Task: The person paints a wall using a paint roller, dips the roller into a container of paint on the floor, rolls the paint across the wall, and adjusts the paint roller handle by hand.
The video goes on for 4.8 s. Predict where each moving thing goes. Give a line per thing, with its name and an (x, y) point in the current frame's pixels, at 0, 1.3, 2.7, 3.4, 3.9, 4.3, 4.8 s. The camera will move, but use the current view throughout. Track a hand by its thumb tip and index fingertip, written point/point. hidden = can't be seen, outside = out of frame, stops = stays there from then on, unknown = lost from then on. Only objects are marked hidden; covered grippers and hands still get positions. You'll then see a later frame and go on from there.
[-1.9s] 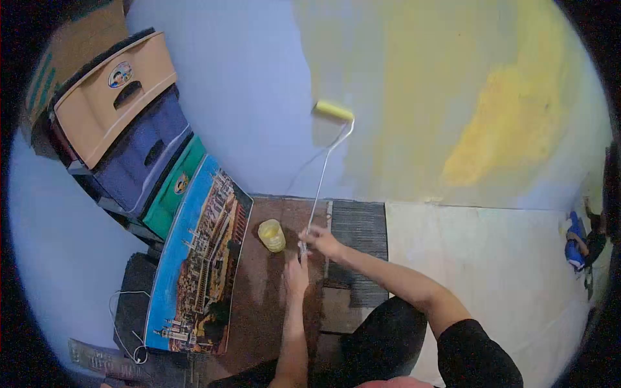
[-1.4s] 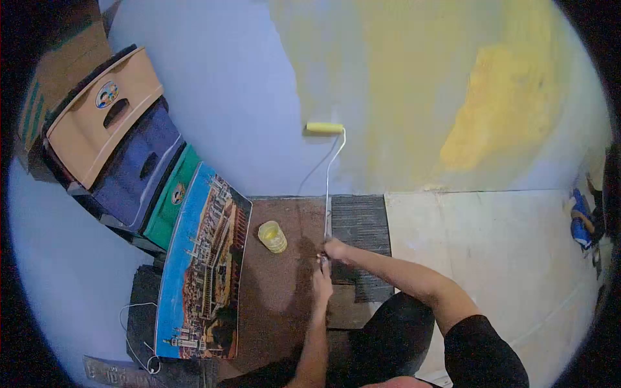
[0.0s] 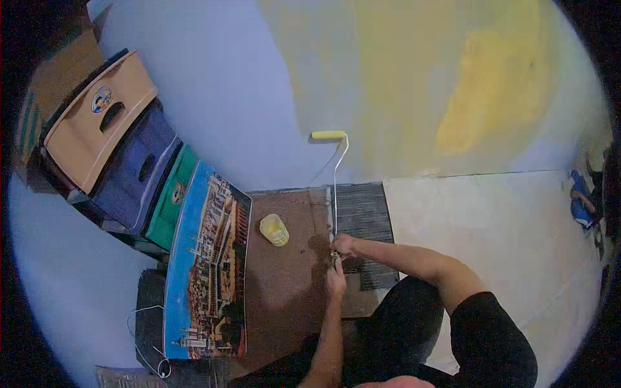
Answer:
yellow paint roller with long metal handle: (336, 189) (342, 209) (341, 204) (341, 213) stops
left hand: (340, 259)/(337, 262) (345, 272)/(345, 281) (344, 269)/(344, 278) (346, 275)/(345, 288) (342, 272)/(343, 283) (349, 276)/(343, 287) (345, 276)/(343, 288)
right hand: (329, 248)/(328, 248) (349, 273)/(346, 263) (346, 265)/(341, 255) (346, 268)/(343, 261) stops

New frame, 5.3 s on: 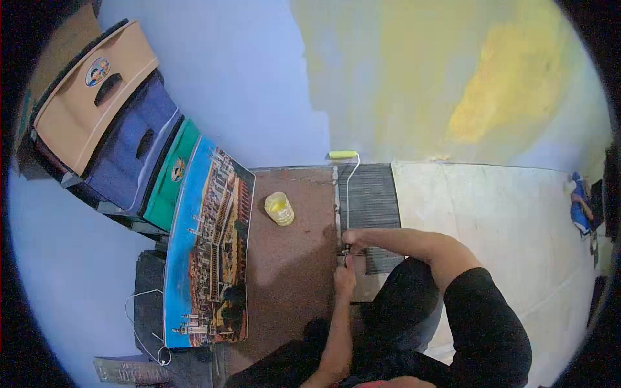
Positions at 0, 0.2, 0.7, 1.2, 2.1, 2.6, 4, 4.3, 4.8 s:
yellow paint roller with long metal handle: (347, 197) (348, 198) (349, 191) (348, 180) (351, 189) (354, 196) (358, 187) (360, 188) (356, 197)
left hand: (351, 256)/(348, 269) (353, 260)/(347, 270) (350, 256)/(349, 265) (348, 255)/(344, 259) (357, 258)/(350, 261) (355, 256)/(353, 263) (361, 254)/(358, 264) (364, 253)/(361, 267) (359, 255)/(356, 268)
right hand: (349, 254)/(350, 245) (350, 252)/(345, 245) (346, 251)/(342, 246) (338, 232)/(336, 236) (347, 243)/(346, 241) (355, 252)/(351, 247) (362, 250)/(354, 240) (360, 250)/(357, 242) (364, 254)/(353, 243)

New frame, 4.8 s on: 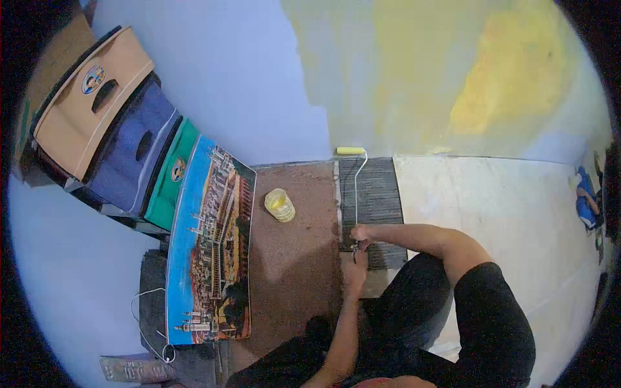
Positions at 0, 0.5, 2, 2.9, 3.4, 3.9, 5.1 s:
left hand: (359, 251)/(357, 264) (367, 252)/(363, 259) (363, 253)/(363, 253) (362, 252)/(357, 255) (367, 251)/(362, 258) (372, 250)/(368, 269) (372, 252)/(372, 264)

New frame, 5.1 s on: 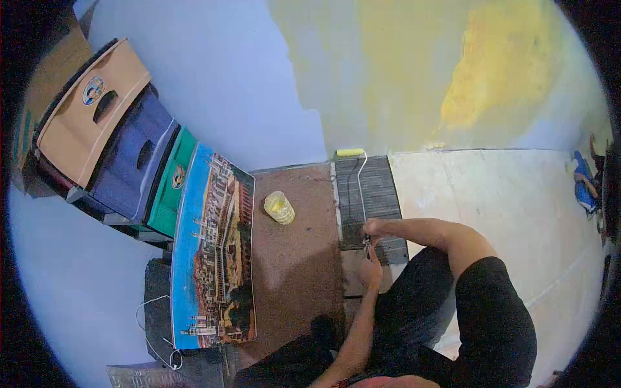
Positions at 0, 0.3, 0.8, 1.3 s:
yellow paint roller with long metal handle: (361, 192) (364, 174) (362, 188) (361, 191)
right hand: (363, 237)/(365, 236) (362, 223)/(364, 227) (373, 241)/(365, 233) (368, 238)/(365, 234)

